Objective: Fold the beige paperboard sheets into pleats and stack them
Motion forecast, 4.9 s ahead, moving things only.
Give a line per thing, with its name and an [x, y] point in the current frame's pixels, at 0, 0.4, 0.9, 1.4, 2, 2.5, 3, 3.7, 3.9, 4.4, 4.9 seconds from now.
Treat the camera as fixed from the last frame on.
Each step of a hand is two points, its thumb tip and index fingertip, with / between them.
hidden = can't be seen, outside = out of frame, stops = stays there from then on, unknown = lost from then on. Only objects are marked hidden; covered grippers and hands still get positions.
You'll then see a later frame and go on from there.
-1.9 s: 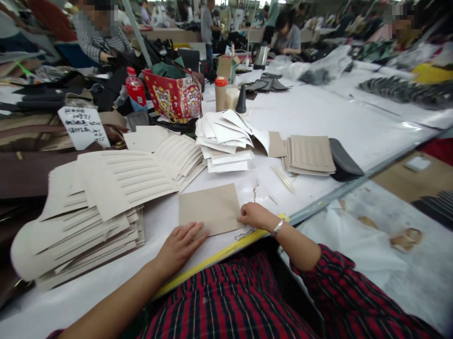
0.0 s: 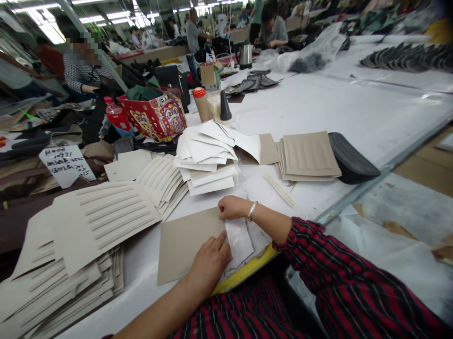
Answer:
beige sheet with pressed ribs: [191, 244] [190, 246] [191, 245] [188, 246] [183, 247] [183, 252] [184, 253] [188, 250] stops
left hand: [229, 254]/[227, 254] [227, 256]/[227, 253] [193, 290]/[205, 273] [172, 292]/[185, 276] [185, 275]/[191, 264] [175, 278]/[178, 268] [173, 260]/[176, 255] [182, 244]/[184, 235] [171, 242]/[171, 239] [174, 242]/[173, 230] [173, 242]/[173, 228]
right hand: [222, 216]/[222, 215] [220, 212]/[219, 202] [224, 280]/[211, 271] [201, 287]/[188, 278] [199, 270]/[192, 261] [200, 269]/[196, 259] [198, 257]/[193, 247] [196, 240]/[193, 235] [200, 237]/[197, 233] [201, 229]/[199, 224] [223, 245]/[212, 234]

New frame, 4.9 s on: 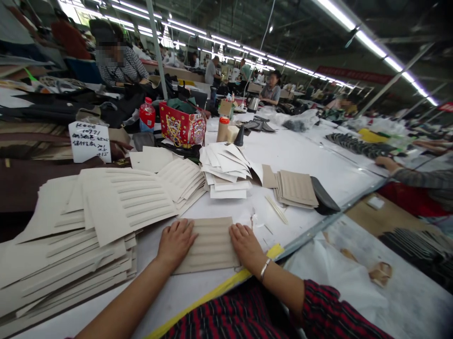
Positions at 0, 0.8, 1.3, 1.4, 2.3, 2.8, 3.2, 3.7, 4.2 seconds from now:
beige sheet with pressed ribs: [207, 244] [211, 244] [205, 243] [207, 252] [207, 249] [201, 253] stops
left hand: [194, 234]/[194, 222] [196, 237]/[194, 222] [185, 247]/[192, 238] [193, 257]/[194, 240] [229, 246]/[233, 245] [222, 252]/[226, 252] [227, 255]/[225, 257] [226, 252]/[226, 257] [224, 251]/[225, 256]
right hand: [237, 243]/[228, 232] [238, 251]/[232, 238] [222, 243]/[225, 225] [239, 236]/[237, 223] [241, 245]/[235, 244] [235, 253]/[231, 245] [231, 252]/[229, 256] [231, 255]/[231, 262] [229, 255]/[228, 259]

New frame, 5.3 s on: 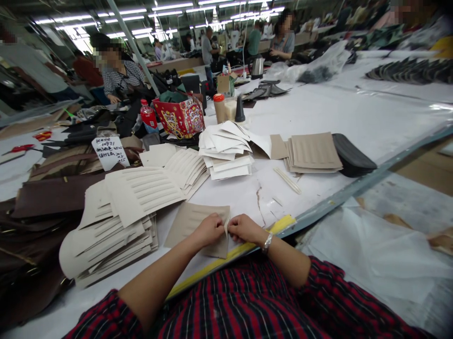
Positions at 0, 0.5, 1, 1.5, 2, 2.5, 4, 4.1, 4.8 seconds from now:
beige sheet with pressed ribs: [200, 229] [198, 228] [197, 229] [198, 228] [199, 227] [198, 227] [216, 218] stops
cream flat creasing tool: [287, 180] [287, 180] [287, 180] [287, 180] [287, 180] [287, 180] [245, 187] [241, 183] [261, 209]
left hand: [221, 227]/[223, 232] [220, 227]/[221, 231] [222, 227]/[222, 231] [227, 225]/[226, 226] [223, 225]/[224, 230] [222, 226]/[225, 228] [213, 228]/[212, 208] unknown
right hand: [230, 231]/[229, 234] [229, 229]/[230, 230] [233, 225]/[231, 228] [236, 225]/[233, 228] [229, 228]/[227, 229] [234, 233]/[236, 235] [238, 177]/[237, 173] [233, 173]/[231, 172] [248, 202]/[240, 207]

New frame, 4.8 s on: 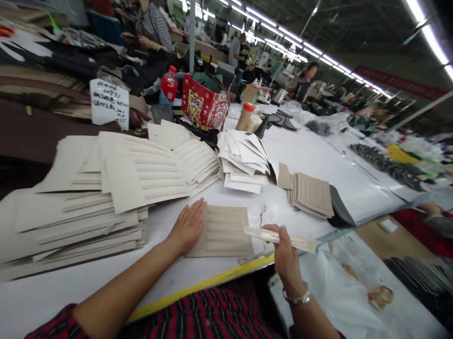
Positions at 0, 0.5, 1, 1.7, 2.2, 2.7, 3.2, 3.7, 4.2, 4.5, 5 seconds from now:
beige sheet with pressed ribs: [221, 231] [216, 231] [220, 232] [208, 233] [208, 234] [209, 234] [210, 234] stops
cream flat creasing tool: [280, 239] [216, 200] [262, 261] [263, 226] [234, 212] [225, 201] [222, 201] [223, 206] [217, 206] [230, 253] [225, 248]
left hand: [203, 223]/[205, 206] [195, 228]/[198, 212] [202, 227]/[203, 210] [224, 260]/[226, 236] [216, 263]/[221, 234] unknown
right hand: [275, 229]/[260, 230] [210, 202]/[211, 210] [249, 252]/[243, 256] [252, 226]/[246, 226] [224, 213]/[224, 217] [218, 202]/[218, 205] [215, 203]/[216, 206] [216, 207]/[215, 210] [208, 207]/[209, 211] [218, 249]/[218, 256] [212, 246]/[214, 253]

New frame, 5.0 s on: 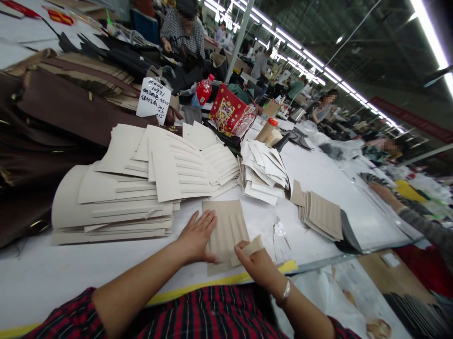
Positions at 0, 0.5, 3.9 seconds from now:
beige sheet with pressed ribs: [227, 235] [230, 236] [336, 216]
cream flat creasing tool: [248, 250] [238, 258] hidden
left hand: [217, 264]/[217, 219] [217, 262]/[216, 216] [213, 200]/[221, 180]

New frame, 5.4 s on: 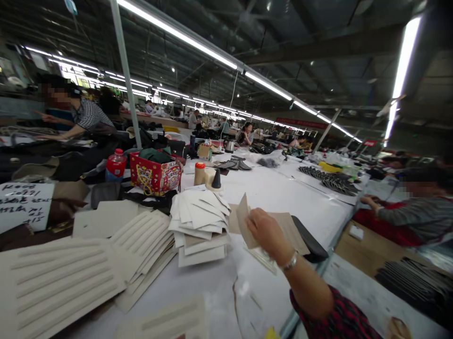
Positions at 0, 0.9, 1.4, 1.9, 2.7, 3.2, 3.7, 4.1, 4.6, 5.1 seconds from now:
smooth beige sheet: [246, 222] outside outside outside outside outside outside outside outside outside
right hand: [245, 219]/[246, 222] outside outside outside outside outside outside/[205, 338] outside outside outside

